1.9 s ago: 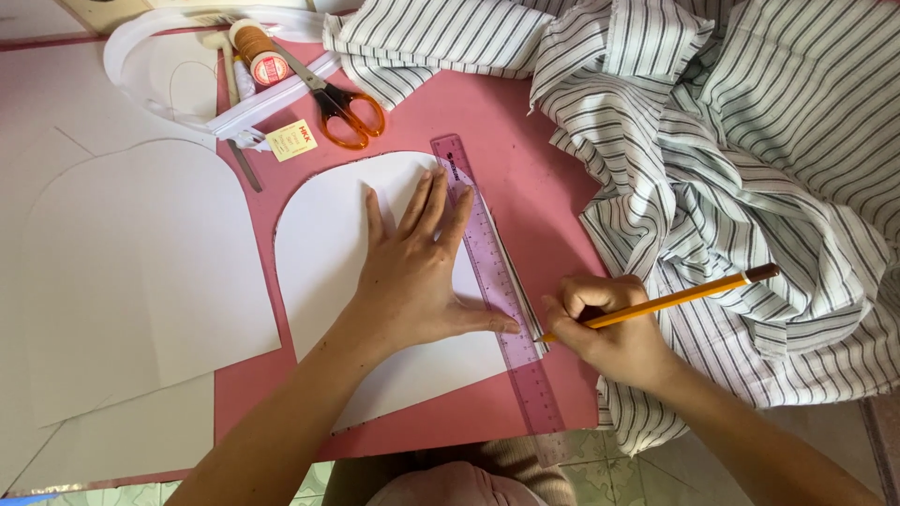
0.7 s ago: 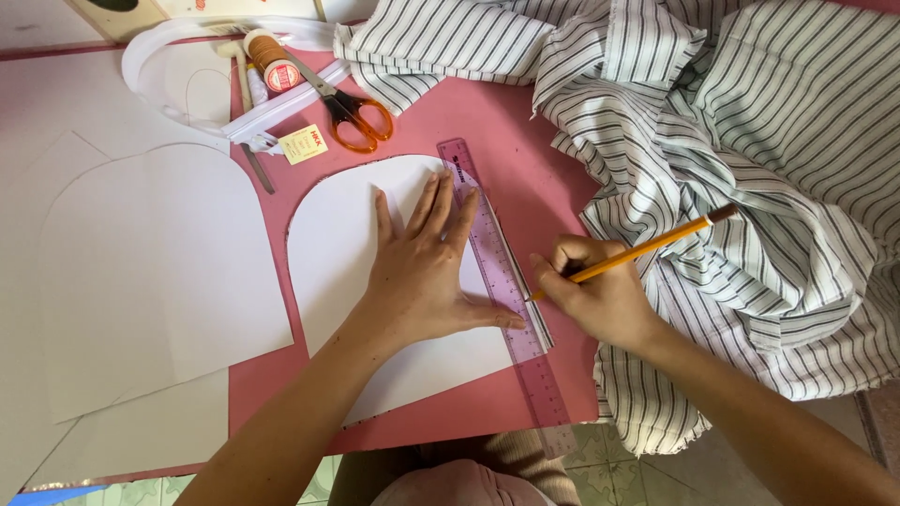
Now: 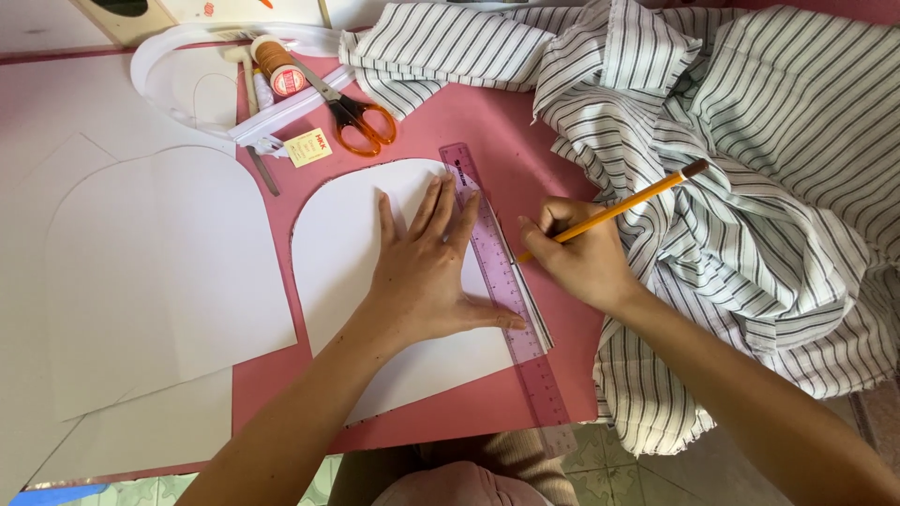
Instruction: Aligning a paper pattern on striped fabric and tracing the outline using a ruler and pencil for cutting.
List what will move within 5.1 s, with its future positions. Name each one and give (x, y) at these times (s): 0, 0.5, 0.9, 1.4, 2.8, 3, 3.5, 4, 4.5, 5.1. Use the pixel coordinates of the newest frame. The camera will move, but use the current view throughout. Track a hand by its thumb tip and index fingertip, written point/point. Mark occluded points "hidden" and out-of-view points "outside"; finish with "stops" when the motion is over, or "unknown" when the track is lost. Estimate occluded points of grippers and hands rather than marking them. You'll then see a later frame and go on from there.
orange pencil: (610, 214) (614, 213) (605, 200) (601, 199) (608, 215) (614, 225) (630, 250) (648, 285) (657, 302) (660, 309)
right hand: (521, 223)/(554, 249) (514, 199)/(539, 215) (515, 182)/(544, 208) (514, 182)/(540, 212) (520, 202)/(546, 229) (526, 214)/(552, 242) (537, 240)/(567, 268) (546, 281)/(577, 309) (557, 303)/(594, 329) (559, 301)/(591, 331)

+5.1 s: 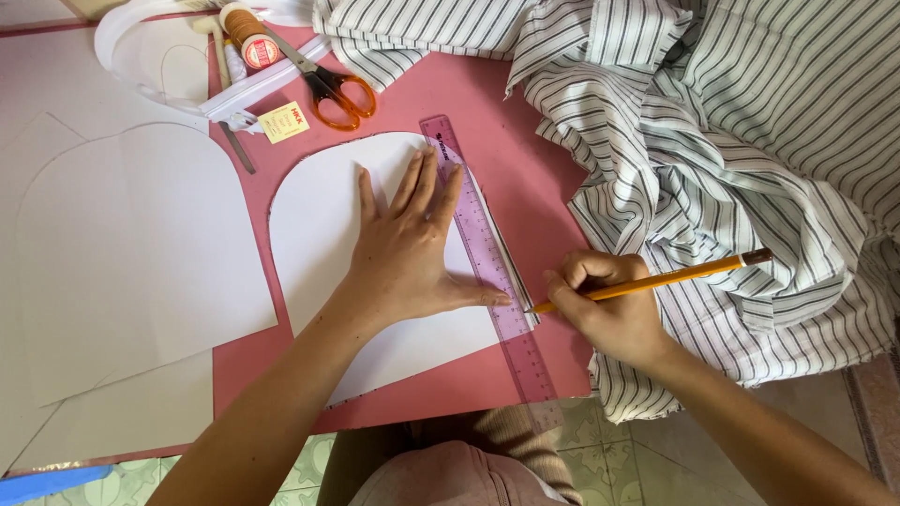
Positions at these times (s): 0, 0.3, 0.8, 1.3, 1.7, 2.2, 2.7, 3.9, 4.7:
orange pencil: (648, 282) (648, 283) (662, 277) (651, 265) (556, 102) (557, 87) (554, 136) (550, 130) (553, 128)
translucent pink ruler: (491, 271) (489, 270) (489, 270) (478, 274) (438, 291) (421, 270) (371, 260) (372, 269) (372, 271)
arched white paper pattern with striped fabric backing: (390, 266) (390, 266) (390, 266) (390, 266) (390, 270) (376, 262) (358, 265) (365, 273) (365, 273)
left hand: (508, 302)/(456, 164) (506, 304)/(454, 164) (500, 304)/(501, 201) (475, 269)/(478, 212) (430, 224)/(405, 138) (438, 250)/(417, 147) (410, 219)/(407, 139) (412, 216)/(423, 163) (412, 216)/(423, 163)
right hand: (546, 277)/(578, 306) (546, 287)/(580, 312) (558, 249)/(567, 283) (554, 233)/(536, 259) (459, 86)/(476, 143) (465, 86)/(486, 128) (466, 135)/(488, 154) (460, 131)/(485, 158) (467, 131)/(492, 159)

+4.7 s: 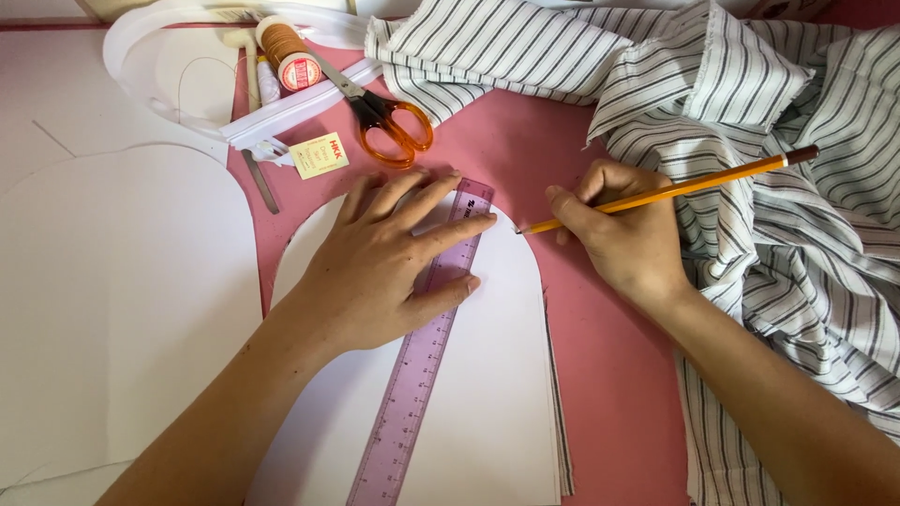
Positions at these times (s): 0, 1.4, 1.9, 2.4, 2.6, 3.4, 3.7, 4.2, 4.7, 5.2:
orange pencil: (667, 193) (676, 191) (677, 190) (677, 192) (677, 192) (671, 196) (668, 196) (676, 218) (641, 267) (594, 294)
translucent pink ruler: (420, 351) (421, 352) (420, 351) (421, 350) (421, 350) (421, 351) (421, 350) (406, 354) (359, 374) (298, 406)
left hand: (476, 285)/(492, 220) (479, 283)/(495, 218) (478, 284)/(494, 220) (479, 284)/(494, 220) (477, 282)/(493, 220) (479, 282)/(494, 221) (477, 283)/(496, 220) (462, 277)/(489, 207) (401, 299)/(400, 219) (345, 342)/(331, 249)
right hand: (547, 185)/(581, 222) (561, 195)/(596, 229) (564, 200)/(596, 234) (572, 216)/(597, 243) (571, 219)/(601, 248) (570, 232)/(603, 257) (568, 234)/(606, 257) (597, 155)/(550, 191) (559, 176)/(569, 244) (524, 225)/(552, 267)

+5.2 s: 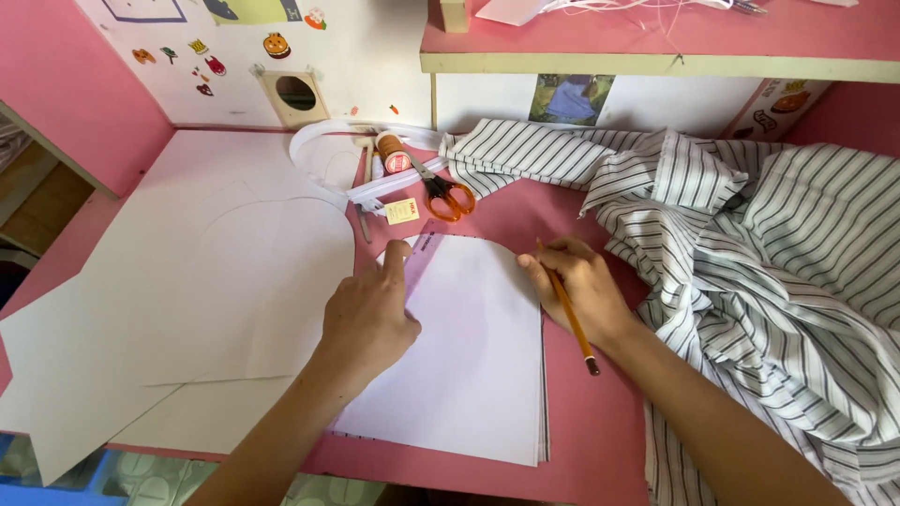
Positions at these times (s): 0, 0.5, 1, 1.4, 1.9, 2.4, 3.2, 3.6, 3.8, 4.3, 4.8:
orange pencil: (567, 306) (580, 302) (590, 301) (586, 302) (596, 300) (627, 297) (639, 268) (626, 245) (625, 244) (632, 243) (634, 242)
translucent pink ruler: (366, 351) (370, 363) (364, 349) (254, 319) (255, 309) stops
left hand: (400, 316)/(400, 259) (375, 312)/(371, 270) (403, 301)/(396, 282) (286, 262)/(269, 236) (416, 300)/(390, 263) (439, 254)/(456, 217) (512, 297)/(516, 273) stops
right hand: (520, 255)/(540, 287) (525, 249)/(547, 285) (533, 240)/(542, 284) (531, 241)/(554, 292) (528, 240)/(546, 290) (582, 226)/(541, 271) (542, 246)/(564, 252) (539, 241)/(559, 266) (538, 240)/(557, 266) (548, 244)/(567, 267) (551, 245)/(572, 269)

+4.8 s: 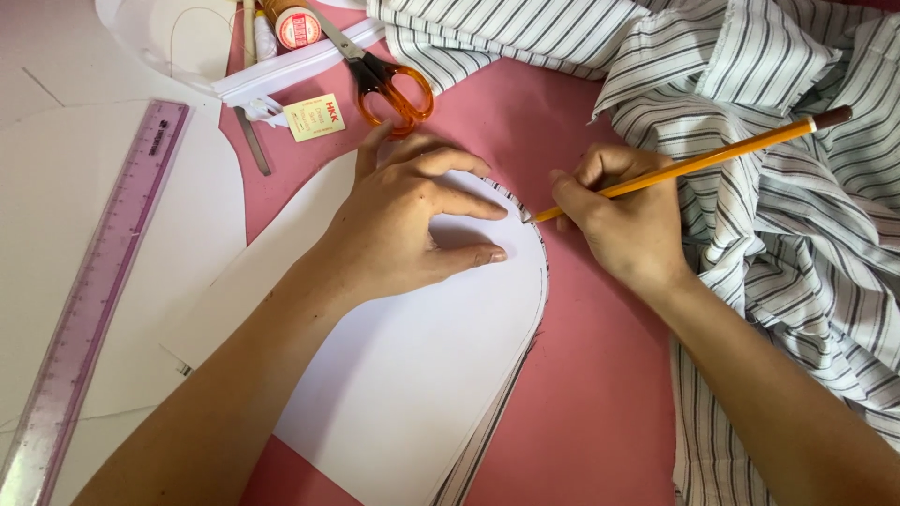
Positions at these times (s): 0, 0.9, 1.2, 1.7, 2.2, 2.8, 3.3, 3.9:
orange pencil: (688, 167) (692, 157) (691, 156) (701, 226) (708, 233) (710, 232) (715, 227) (715, 226)
right hand: (552, 171)/(587, 211) (570, 192)/(589, 225) (572, 195)/(586, 226) (563, 207)/(601, 223) (580, 196)/(608, 241) (580, 196)/(610, 243) (584, 202)/(617, 249) (590, 216)/(620, 259)

